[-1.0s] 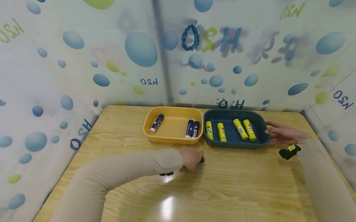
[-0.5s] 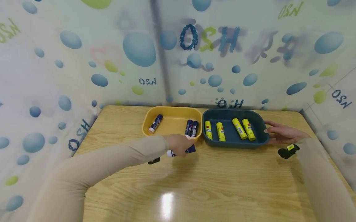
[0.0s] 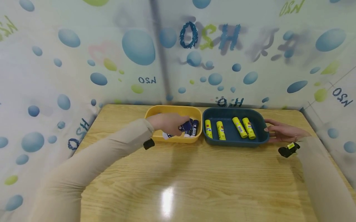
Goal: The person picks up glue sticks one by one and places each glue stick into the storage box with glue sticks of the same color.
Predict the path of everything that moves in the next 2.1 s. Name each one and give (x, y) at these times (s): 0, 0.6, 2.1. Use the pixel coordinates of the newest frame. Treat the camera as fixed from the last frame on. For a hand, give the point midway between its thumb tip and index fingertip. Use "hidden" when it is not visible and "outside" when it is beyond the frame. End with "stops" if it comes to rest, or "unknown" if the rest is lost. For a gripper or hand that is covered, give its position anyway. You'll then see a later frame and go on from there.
dark blue glue stick: (177, 130) (167, 114) (166, 121)
left hand: (182, 129) (172, 109) (165, 121)

